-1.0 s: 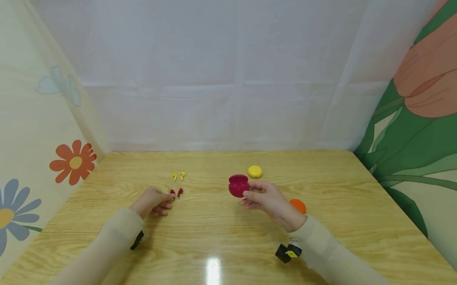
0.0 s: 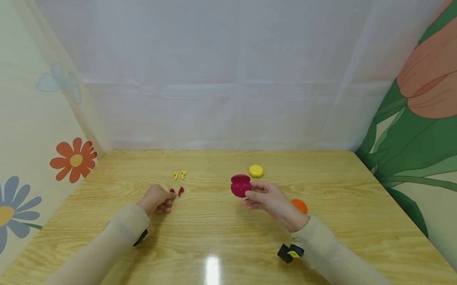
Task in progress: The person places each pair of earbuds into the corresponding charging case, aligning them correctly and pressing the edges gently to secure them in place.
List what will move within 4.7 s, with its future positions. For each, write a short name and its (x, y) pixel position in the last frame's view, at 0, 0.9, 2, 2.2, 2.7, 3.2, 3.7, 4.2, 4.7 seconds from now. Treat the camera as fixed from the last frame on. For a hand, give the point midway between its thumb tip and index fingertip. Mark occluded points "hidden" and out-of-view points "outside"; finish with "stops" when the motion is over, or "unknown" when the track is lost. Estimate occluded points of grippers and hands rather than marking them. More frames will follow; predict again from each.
magenta earbud: (172, 192) (170, 176) (188, 174) (191, 176) (196, 176) (202, 177) (212, 178) (218, 179) (224, 177)
left hand: (176, 200) (173, 185) (190, 182) (193, 182) (199, 182) (206, 185) (216, 185) (223, 186) (230, 185)

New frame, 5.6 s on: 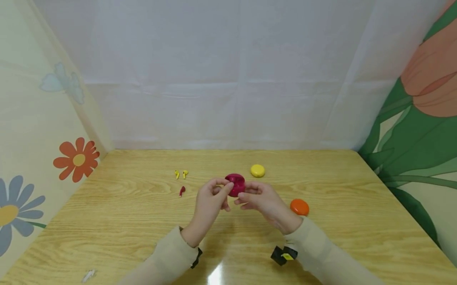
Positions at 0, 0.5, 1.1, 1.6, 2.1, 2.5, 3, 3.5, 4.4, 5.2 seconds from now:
left hand: (236, 185) (230, 183) (212, 188) (200, 189) (192, 190) (188, 192) (184, 195) (181, 196) (181, 196) (187, 199)

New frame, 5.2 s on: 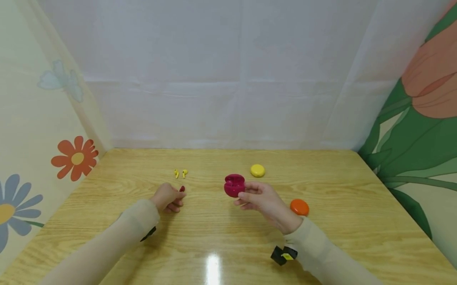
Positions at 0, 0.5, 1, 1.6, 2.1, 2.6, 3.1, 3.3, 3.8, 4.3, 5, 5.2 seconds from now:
magenta earbud: (182, 189) (184, 189) (184, 186) (187, 181) (192, 179) (199, 178) (205, 177) (210, 177) (217, 176) (226, 177) (234, 179) (233, 179)
left hand: (186, 199) (187, 199) (188, 195) (190, 187) (196, 184) (202, 184) (208, 183) (212, 183) (221, 183) (229, 184) (238, 187) (238, 187)

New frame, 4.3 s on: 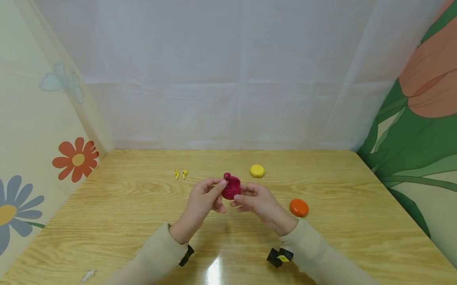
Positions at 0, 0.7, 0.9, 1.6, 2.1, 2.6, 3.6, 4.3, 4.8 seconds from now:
left hand: (230, 184) (238, 187) (239, 187) (241, 192) (238, 194) (235, 192) (231, 192) (231, 190) (235, 190)

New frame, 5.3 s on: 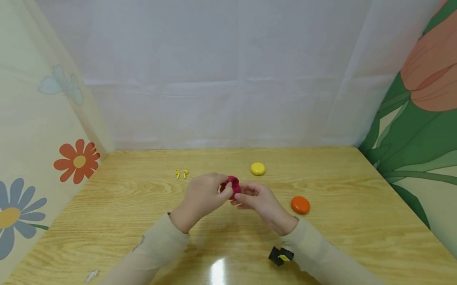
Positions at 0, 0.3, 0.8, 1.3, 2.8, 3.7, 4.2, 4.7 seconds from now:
magenta charging case: (234, 186) (231, 185) (234, 185) (233, 188) (235, 182) (237, 184) (247, 185) (256, 187)
left hand: (230, 190) (228, 191) (230, 187) (230, 184) (230, 177) (230, 178) (245, 185) (254, 188)
right hand: (237, 193) (235, 195) (236, 194) (235, 194) (242, 186) (245, 188) (256, 186) (266, 186)

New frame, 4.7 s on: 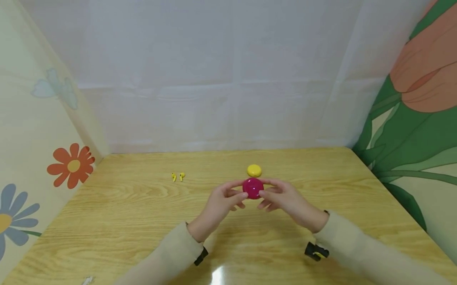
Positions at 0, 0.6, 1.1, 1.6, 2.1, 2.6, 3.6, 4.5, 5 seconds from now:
magenta charging case: (253, 188) (262, 189) (269, 186) (275, 183) (281, 181) (286, 180) (290, 181) (290, 184) (291, 185)
left hand: (251, 189) (261, 191) (268, 186) (274, 182) (280, 180) (286, 178) (291, 181) (292, 186) (293, 188)
right hand: (262, 187) (272, 188) (280, 184) (286, 181) (291, 179) (296, 177) (299, 180) (300, 184) (300, 185)

